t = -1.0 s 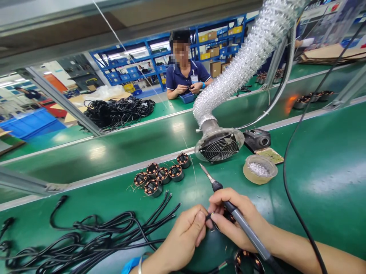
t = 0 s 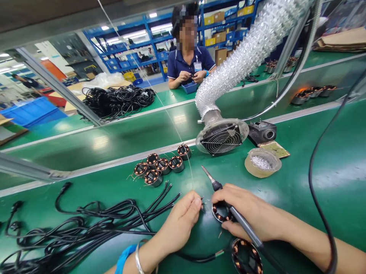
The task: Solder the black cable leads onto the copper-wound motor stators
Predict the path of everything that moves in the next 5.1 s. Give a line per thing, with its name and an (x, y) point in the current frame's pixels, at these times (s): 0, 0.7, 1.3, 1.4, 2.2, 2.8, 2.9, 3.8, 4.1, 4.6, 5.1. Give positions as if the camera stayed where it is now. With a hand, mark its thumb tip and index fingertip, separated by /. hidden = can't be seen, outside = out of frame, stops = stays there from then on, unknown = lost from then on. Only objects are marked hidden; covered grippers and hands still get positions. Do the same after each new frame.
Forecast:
soldering iron: (234, 213) (228, 209) (227, 212) (227, 210) (237, 202) (273, 207) (273, 207) (262, 237) (267, 233) (263, 232) (267, 233)
left hand: (202, 195)/(197, 211) (206, 207)/(208, 213) (209, 200)/(203, 210) (210, 199)/(202, 207) (201, 194)/(199, 201) (202, 192)/(200, 201) stops
right hand: (234, 219)/(217, 205) (211, 203)/(200, 204) (216, 202)/(204, 201) (216, 200)/(204, 200) (220, 193)/(210, 187) (244, 199)/(236, 195) (243, 199)/(236, 194) (239, 220)/(224, 210) (243, 220)/(228, 209) stops

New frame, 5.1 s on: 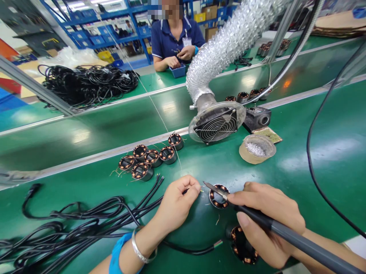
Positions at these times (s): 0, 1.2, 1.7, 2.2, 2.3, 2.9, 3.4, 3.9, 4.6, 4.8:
soldering iron: (273, 226) (253, 207) (233, 209) (237, 203) (233, 206) (235, 202) (283, 195) (279, 200) (295, 217) (294, 218)
left hand: (199, 184)/(197, 194) (201, 186)/(198, 198) (202, 193)/(199, 206) (205, 193)/(197, 202) (204, 193)/(197, 202) (206, 190)/(198, 200) (205, 191)/(201, 202) stops
right hand: (243, 211)/(229, 202) (227, 191)/(216, 187) (214, 196)/(202, 197) (215, 198)/(208, 192) (215, 201)/(207, 192) (218, 190)/(210, 189) (252, 193)/(243, 187) (251, 199)/(241, 194) (263, 210)/(251, 201) (262, 211)/(249, 202)

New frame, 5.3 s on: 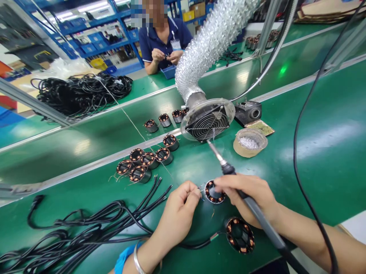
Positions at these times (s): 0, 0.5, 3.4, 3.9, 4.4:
soldering iron: (249, 201) hidden hidden hidden (220, 201)
copper-wound motor stator: (150, 126) (150, 126) (134, 132) (131, 135) (119, 164)
left hand: (199, 188)/(196, 202) (199, 195)/(199, 209) (136, 136)/(139, 133) (130, 140)/(128, 134) (122, 158)/(125, 158)

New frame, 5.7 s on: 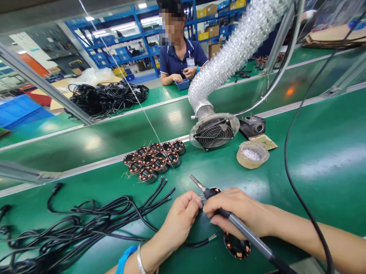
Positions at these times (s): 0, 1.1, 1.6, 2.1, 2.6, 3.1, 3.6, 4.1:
soldering iron: (230, 217) (260, 195) (264, 183) (268, 202) (273, 209) (269, 212) (278, 209) (299, 186)
copper-wound motor stator: (213, 198) (215, 189) stops
right hand: (214, 215)/(205, 215) (237, 190)/(225, 177) (241, 183)/(235, 182) (246, 201)/(235, 199) (250, 207)/(237, 203) (248, 209)/(235, 205) (254, 206)/(240, 201) (274, 174)/(272, 161)

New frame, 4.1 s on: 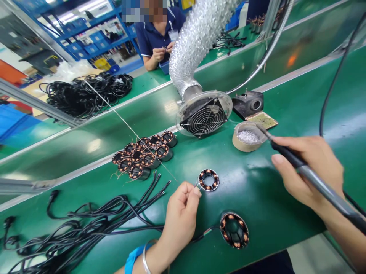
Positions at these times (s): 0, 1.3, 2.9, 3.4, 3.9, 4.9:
soldering iron: (303, 169) (224, 196) hidden hidden (176, 162) (192, 171)
copper-wound motor stator: (209, 180) (204, 184) hidden hidden (123, 175) (137, 105)
copper-wound motor stator: (234, 230) (234, 230) hidden hidden (125, 203) (140, 110)
black power cable: (128, 202) (115, 203) (53, 247) (59, 235) outside (58, 129)
black power cable: (146, 228) (146, 228) (63, 262) (74, 241) outside (57, 133)
left hand: (197, 186)/(196, 199) (196, 186)/(195, 194) (75, 244)/(80, 238) (87, 223)/(96, 209) outside (117, 161)/(131, 151)
right hand: (273, 157)/(271, 143) (208, 190)/(201, 193) unknown

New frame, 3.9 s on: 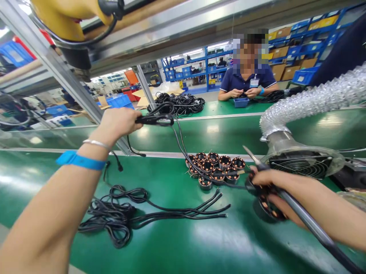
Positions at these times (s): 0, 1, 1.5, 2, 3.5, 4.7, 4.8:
soldering iron: (283, 194) (292, 212) (296, 221) (354, 257) (324, 262) (309, 263) (309, 263)
copper-wound motor stator: (256, 183) (232, 128) (250, 141) stops
copper-wound motor stator: (270, 209) (235, 133) (243, 144) stops
black power cable: (154, 117) (189, 127) stops
black power cable: (157, 121) (187, 129) stops
copper-wound motor stator: hidden (195, 169) (188, 161) (231, 214) (280, 251) (283, 253) (283, 253)
copper-wound motor stator: hidden (199, 159) (195, 156) (234, 190) (274, 207) stops
left hand: (142, 121)/(137, 119) (191, 160)/(200, 157) (185, 157)/(191, 160) (235, 211)/(236, 212) (264, 223)/(263, 235) (257, 247)/(252, 247) (259, 252)/(258, 256)
right hand: (260, 181)/(245, 176) (228, 132)/(229, 129) (293, 214)/(277, 214) (328, 236)/(318, 236) outside/(298, 247) (287, 270)/(285, 241) (288, 270)/(286, 242)

